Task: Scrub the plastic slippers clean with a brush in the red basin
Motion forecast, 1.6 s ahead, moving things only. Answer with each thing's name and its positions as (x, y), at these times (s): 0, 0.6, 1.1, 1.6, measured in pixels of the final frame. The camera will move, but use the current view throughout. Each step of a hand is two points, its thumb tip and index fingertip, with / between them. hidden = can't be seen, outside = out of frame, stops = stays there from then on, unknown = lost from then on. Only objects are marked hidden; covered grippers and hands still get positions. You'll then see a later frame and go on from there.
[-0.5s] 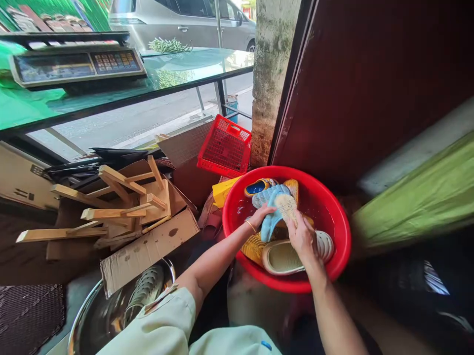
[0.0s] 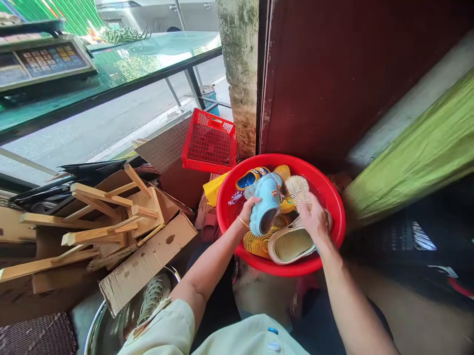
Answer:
light blue child's clog: (265, 204) (260, 197) (257, 190) (253, 192)
scrub brush with blue handle: (305, 204) (287, 220) (290, 227) (356, 249)
left hand: (260, 199)/(267, 198) (252, 186)/(264, 190) (258, 185)/(257, 182) (255, 198)/(248, 184)
right hand: (297, 202)/(300, 192) (284, 218)/(281, 207) (276, 221)/(272, 214) (326, 232)/(325, 221)

